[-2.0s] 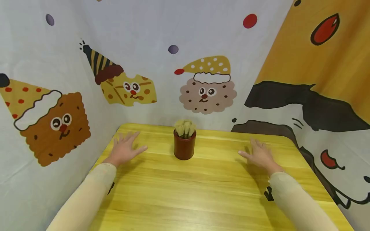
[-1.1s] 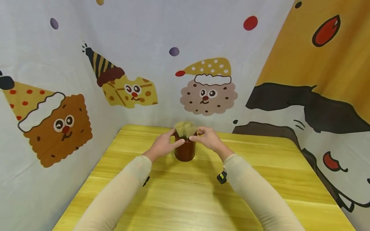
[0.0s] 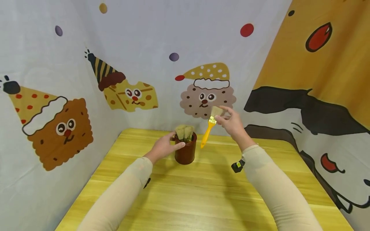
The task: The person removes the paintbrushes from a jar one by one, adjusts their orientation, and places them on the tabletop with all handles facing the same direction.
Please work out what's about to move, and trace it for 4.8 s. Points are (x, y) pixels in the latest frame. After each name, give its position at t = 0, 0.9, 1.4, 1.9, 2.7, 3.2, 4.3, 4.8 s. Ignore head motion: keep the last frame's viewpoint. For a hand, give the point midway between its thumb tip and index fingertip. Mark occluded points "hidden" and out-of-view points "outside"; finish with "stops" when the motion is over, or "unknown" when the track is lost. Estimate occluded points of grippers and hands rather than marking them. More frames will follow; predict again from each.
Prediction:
yellow-handled paintbrush: (210, 126) (210, 162) (208, 164) stops
right hand: (218, 111) (212, 146) (210, 149) (210, 151) (210, 152) (211, 148) (188, 130) (186, 131)

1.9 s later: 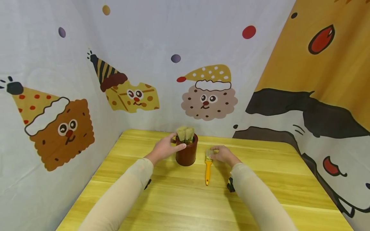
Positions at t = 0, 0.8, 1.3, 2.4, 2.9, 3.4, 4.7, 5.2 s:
yellow-handled paintbrush: hidden hidden hidden hidden hidden (189, 134) (226, 124) (229, 147)
right hand: (211, 153) (211, 153) (213, 150) (189, 131) (187, 132) (189, 132) (234, 108) (232, 131)

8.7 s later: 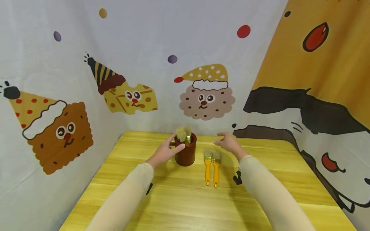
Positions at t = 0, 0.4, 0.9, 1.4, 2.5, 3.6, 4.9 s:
yellow-handled paintbrush: hidden hidden hidden hidden (185, 134) (183, 132) (208, 112)
right hand: (216, 139) (191, 130) (182, 135) (183, 135) (183, 133) (183, 131) (216, 101)

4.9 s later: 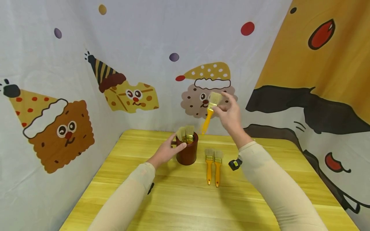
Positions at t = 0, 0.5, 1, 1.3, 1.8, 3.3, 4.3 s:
yellow-handled paintbrush: (210, 112) (230, 155) (226, 166) stops
right hand: (218, 100) (234, 139) (232, 153) (232, 154) (232, 156) (232, 156) (233, 148)

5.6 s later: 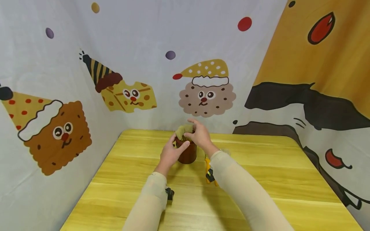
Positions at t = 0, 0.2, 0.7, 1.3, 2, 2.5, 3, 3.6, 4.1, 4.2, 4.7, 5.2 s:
yellow-handled paintbrush: (189, 131) (186, 132) (186, 131) (212, 116) (237, 161) (234, 166) (233, 167) (231, 168) (232, 168) (232, 168) (233, 169) (234, 178)
right hand: (187, 127) (186, 129) (188, 127) (222, 101) (239, 146) (235, 152) (235, 156) (235, 157) (236, 157) (236, 157) (236, 157) (235, 147)

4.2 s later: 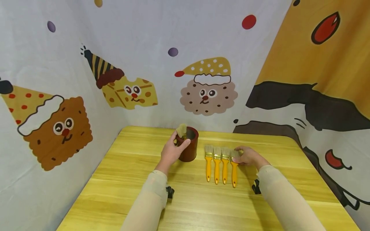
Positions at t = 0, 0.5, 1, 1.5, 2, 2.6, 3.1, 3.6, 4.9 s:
yellow-handled paintbrush: (235, 167) (236, 168) (238, 177) stops
right hand: (236, 156) (236, 156) (235, 146) (202, 129) (187, 129) (182, 129) (182, 128) (182, 129) (190, 121)

